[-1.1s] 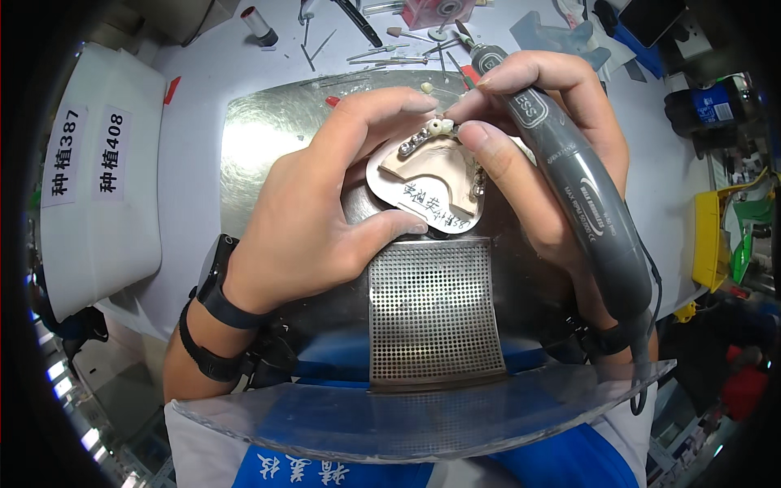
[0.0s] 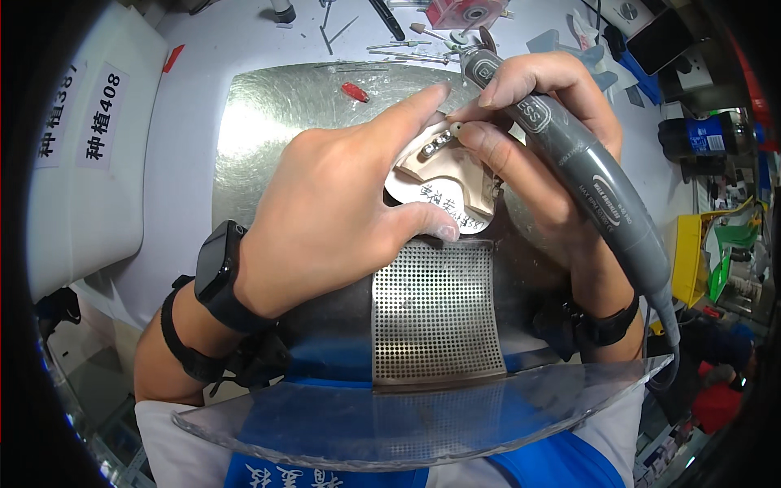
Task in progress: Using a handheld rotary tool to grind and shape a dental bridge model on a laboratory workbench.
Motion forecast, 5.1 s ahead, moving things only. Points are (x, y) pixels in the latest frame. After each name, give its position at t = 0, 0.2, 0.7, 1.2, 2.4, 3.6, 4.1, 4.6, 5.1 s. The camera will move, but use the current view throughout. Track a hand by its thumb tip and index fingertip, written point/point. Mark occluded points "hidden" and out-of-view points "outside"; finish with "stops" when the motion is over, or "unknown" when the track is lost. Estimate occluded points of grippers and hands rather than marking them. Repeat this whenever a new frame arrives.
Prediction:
gray handheld rotary tool: (588, 177) (599, 154) (598, 161) (587, 187) (615, 205) (648, 279) (641, 278) (644, 274) (655, 271)
plaster dental model with metal framework: (444, 178) (444, 183) (449, 181) (445, 175) (476, 154) stops
small ivory dental bridge piece: (458, 128) (458, 128) (461, 129) (463, 130) (476, 180) (461, 172) (468, 178) (467, 180) (457, 171)
left hand: (437, 229)/(437, 96) (446, 229)/(442, 90) (441, 233)/(444, 101) (441, 227)/(453, 93) (448, 218)/(475, 172) (430, 200)/(431, 140) (439, 218)/(443, 152) (443, 215)/(445, 151) (418, 194)/(433, 156)
right hand: (479, 133)/(497, 93) (479, 136)/(493, 89) (477, 134)/(493, 87) (484, 144)/(513, 94) (505, 207)/(569, 147) (584, 298)/(609, 216) (570, 265)/(610, 194) (578, 245)/(600, 195) (626, 275)/(625, 208)

